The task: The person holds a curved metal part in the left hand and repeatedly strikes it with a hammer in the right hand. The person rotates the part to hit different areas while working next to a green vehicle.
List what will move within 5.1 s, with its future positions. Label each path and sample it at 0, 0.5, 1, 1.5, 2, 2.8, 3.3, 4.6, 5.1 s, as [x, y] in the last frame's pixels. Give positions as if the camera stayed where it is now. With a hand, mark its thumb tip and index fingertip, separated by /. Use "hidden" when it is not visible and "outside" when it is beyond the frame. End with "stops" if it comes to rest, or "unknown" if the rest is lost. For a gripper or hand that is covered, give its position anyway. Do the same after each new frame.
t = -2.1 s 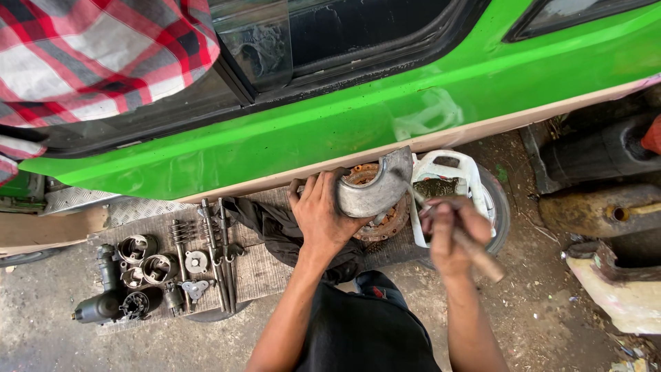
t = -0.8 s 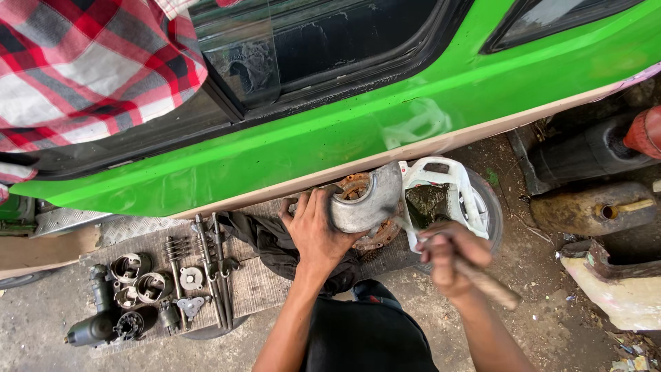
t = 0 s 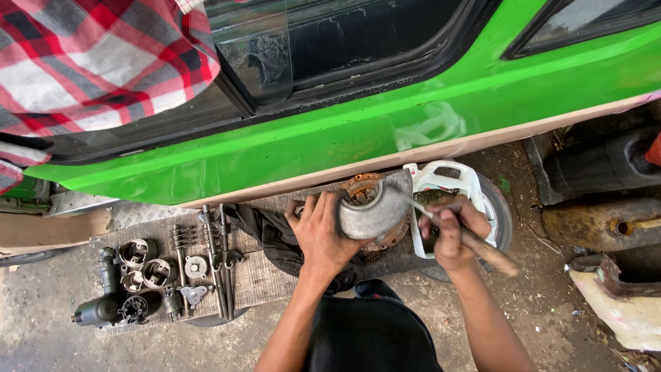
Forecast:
curved grey metal part: [377, 214] [378, 212] [379, 211] [379, 208] [379, 197] [336, 180] [364, 185] [363, 187] [366, 195]
wooden-handled metal tool: [459, 234] [460, 225] [466, 198] [493, 164] [470, 199] [439, 221] [424, 233] [449, 183] [406, 148]
left hand: [375, 234]/[341, 194] [367, 235]/[348, 197] [369, 235]/[350, 198] [363, 238]/[355, 200] [371, 227]/[355, 188] [349, 204]/[315, 187] [380, 211]/[345, 181] [378, 205]/[347, 181] [376, 217]/[351, 186]
right hand: [442, 213]/[428, 212] [445, 198]/[435, 206] [446, 173]/[445, 189] [460, 136]/[453, 158] [454, 187]/[453, 185] [423, 212]/[426, 202] [405, 216]/[403, 214] [427, 168]/[423, 186] [389, 146]/[391, 157]

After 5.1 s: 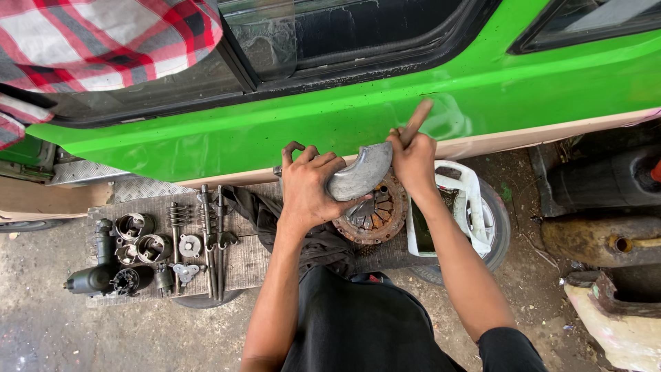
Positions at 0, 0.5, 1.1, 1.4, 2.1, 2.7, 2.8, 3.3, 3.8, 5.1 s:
wooden-handled metal tool: [407, 135] [405, 149] [414, 156] [409, 134] [395, 226] [429, 207] [421, 215] [405, 234] [425, 222] [419, 140]
right hand: [389, 132]/[391, 144] [393, 138]/[389, 146] [397, 136]/[390, 152] [393, 131]/[389, 143] [381, 210]/[389, 219] [404, 187]/[398, 205] [403, 192]/[400, 209] [386, 214]/[389, 225] [402, 203]/[405, 216] [413, 117]/[403, 137]

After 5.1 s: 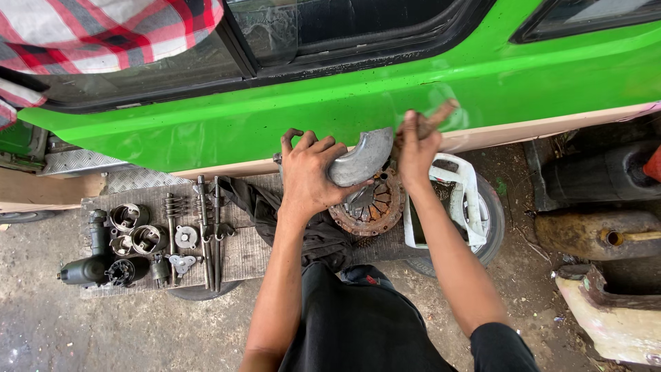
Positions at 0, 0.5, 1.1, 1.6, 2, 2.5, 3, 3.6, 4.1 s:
curved grey metal part: [362, 161] [361, 156] [359, 153] [364, 152] [364, 155] [363, 153] [363, 149] [362, 144] [357, 141]
wooden-handled metal tool: [420, 131] [415, 220] [392, 221] [424, 204] [434, 205] [438, 199] [436, 199] [439, 197] [427, 206]
left hand: [369, 186]/[346, 152] [368, 182]/[345, 147] [367, 176]/[345, 143] [370, 177]/[348, 144] [371, 179]/[348, 146] [370, 174]/[348, 141] [371, 172]/[349, 137] [368, 170]/[344, 137] [367, 166]/[341, 134]
right hand: [414, 108]/[404, 128] [396, 208]/[395, 215] [372, 217]/[378, 214] [410, 195]/[409, 201] [418, 193]/[421, 200] [422, 192]/[423, 199] [417, 197]/[424, 200] [419, 194]/[426, 195] [402, 206]/[410, 207]

